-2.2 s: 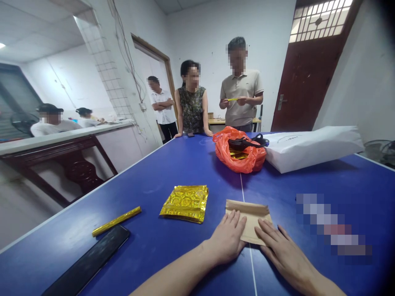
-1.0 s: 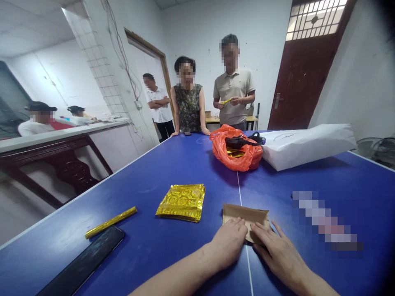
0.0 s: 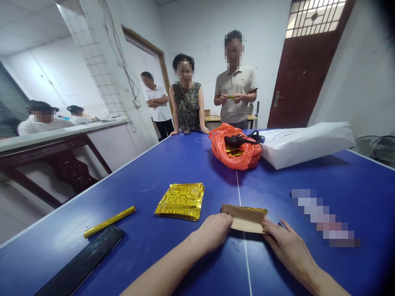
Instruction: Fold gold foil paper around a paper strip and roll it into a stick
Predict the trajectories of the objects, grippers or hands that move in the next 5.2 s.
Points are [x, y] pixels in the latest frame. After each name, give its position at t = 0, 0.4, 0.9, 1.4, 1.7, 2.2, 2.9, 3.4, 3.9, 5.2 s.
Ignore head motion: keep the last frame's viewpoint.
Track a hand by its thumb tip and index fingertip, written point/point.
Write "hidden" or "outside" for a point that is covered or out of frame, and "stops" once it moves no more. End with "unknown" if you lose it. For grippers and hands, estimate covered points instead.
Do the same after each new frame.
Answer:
gold foil paper sheet with tan backing: [244, 220] [245, 221] [245, 222] [244, 220] [244, 219] [245, 222] [245, 220] [253, 221] [253, 224] [255, 224]
left hand: [229, 227]/[232, 228] [229, 227]/[231, 228] [239, 239]/[244, 230] [243, 240]/[247, 229] [243, 240]/[246, 229] [232, 232]/[234, 237] [227, 230]/[232, 229] [245, 238]/[245, 240] [240, 236]/[241, 239] [242, 239]/[241, 241]
right hand: [266, 234]/[260, 232] [267, 234]/[259, 229] [268, 234]/[259, 229] [257, 248]/[245, 228] [252, 258]/[241, 231] [261, 240]/[255, 235] [268, 232]/[262, 225] [255, 240]/[248, 238] [265, 234]/[263, 243] [260, 239]/[259, 248]

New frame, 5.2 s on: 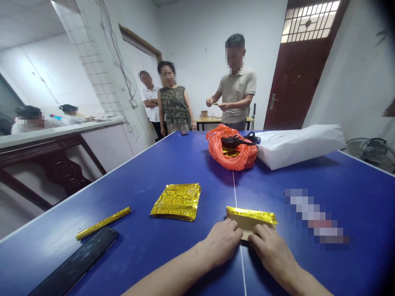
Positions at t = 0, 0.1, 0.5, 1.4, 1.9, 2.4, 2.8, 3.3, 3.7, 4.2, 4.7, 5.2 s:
left hand: [237, 238]/[236, 240] [235, 236]/[235, 238] [229, 232]/[231, 235] [236, 236]/[234, 235] [227, 234]/[228, 235] [236, 236]/[234, 236] [238, 236]/[237, 239] [239, 235]/[238, 239] [239, 235]/[238, 237] [237, 235]/[236, 235] [235, 232]/[236, 233] [234, 233]/[235, 233]
right hand: [254, 238]/[253, 246] [256, 236]/[255, 245] [257, 234]/[254, 237] [255, 235]/[256, 243] [267, 233]/[266, 240] [254, 237]/[254, 240] [254, 235]/[252, 241] [256, 234]/[255, 244] [255, 233]/[255, 242] [254, 233]/[255, 240] [257, 231]/[259, 239] [259, 233]/[260, 239]

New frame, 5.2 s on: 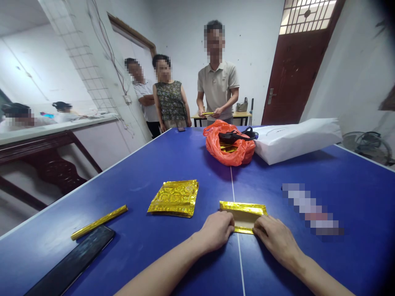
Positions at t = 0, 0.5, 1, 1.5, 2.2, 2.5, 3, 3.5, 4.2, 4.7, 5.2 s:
left hand: [232, 228]/[233, 228] [231, 229]/[232, 228] [231, 231]/[232, 228] [240, 233]/[240, 233] [223, 230]/[225, 232] [220, 230]/[226, 232] [239, 237]/[236, 233] [241, 236]/[240, 238] [224, 236]/[229, 238] [229, 242]/[229, 238] [243, 236]/[241, 238]
right hand: [257, 227]/[258, 233] [257, 227]/[258, 234] [256, 227]/[256, 232] [247, 230]/[247, 235] [267, 229]/[265, 234] [270, 230]/[267, 234] [272, 231]/[267, 236] [246, 233]/[247, 240] [270, 235]/[268, 238] [274, 236]/[269, 238] [250, 235]/[248, 240]

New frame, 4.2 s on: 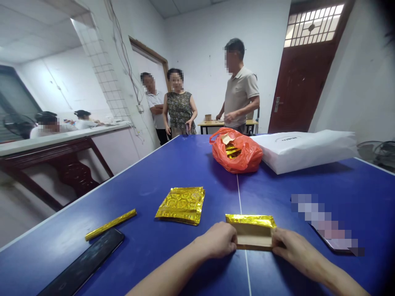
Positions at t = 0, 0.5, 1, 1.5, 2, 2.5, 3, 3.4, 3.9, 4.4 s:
left hand: [231, 246]/[236, 249] [237, 254]/[236, 249] [251, 249]/[248, 250] [247, 247]/[244, 245] [235, 245]/[236, 245] [229, 241]/[233, 244] [246, 249]/[241, 245] [250, 253]/[245, 251] [243, 250]/[241, 251] [233, 248]/[236, 249]
right hand: [279, 249]/[277, 252] [283, 250]/[278, 253] [258, 248]/[256, 253] [265, 245]/[266, 252] [277, 247]/[277, 251] [278, 246]/[279, 251] [269, 247]/[268, 251] [255, 249]/[254, 256] [264, 249]/[264, 255] [276, 252]/[274, 256]

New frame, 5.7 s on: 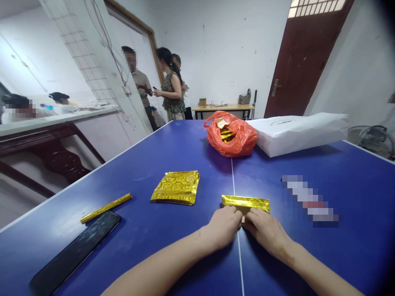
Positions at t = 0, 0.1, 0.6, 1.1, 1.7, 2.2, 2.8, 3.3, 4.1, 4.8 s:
left hand: [240, 223]/[238, 224] [239, 222]/[237, 224] [231, 221]/[232, 222] [224, 219]/[228, 221] [242, 227]/[238, 223] [239, 224]/[239, 222] [237, 223]/[239, 216] [230, 223]/[236, 216] [247, 228]/[242, 216] outside
right hand: [247, 221]/[248, 227] [248, 221]/[250, 227] [263, 222]/[262, 227] [271, 224]/[265, 225] [251, 223]/[251, 225] [249, 222]/[250, 229] [241, 222]/[242, 225] [259, 222]/[257, 225] [264, 223]/[260, 226] [263, 223]/[261, 226]

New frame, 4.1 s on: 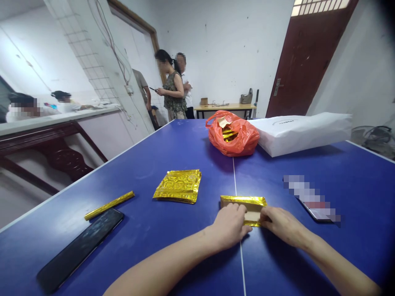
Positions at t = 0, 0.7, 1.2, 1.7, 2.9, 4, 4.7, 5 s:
left hand: [249, 227]/[244, 215] outside unknown
right hand: [266, 222]/[262, 225] [265, 222]/[263, 225] [267, 223]/[264, 225] [269, 223]/[265, 225] [267, 223]/[265, 227] [273, 225]/[266, 223] [258, 222]/[259, 226] [267, 222]/[268, 225]

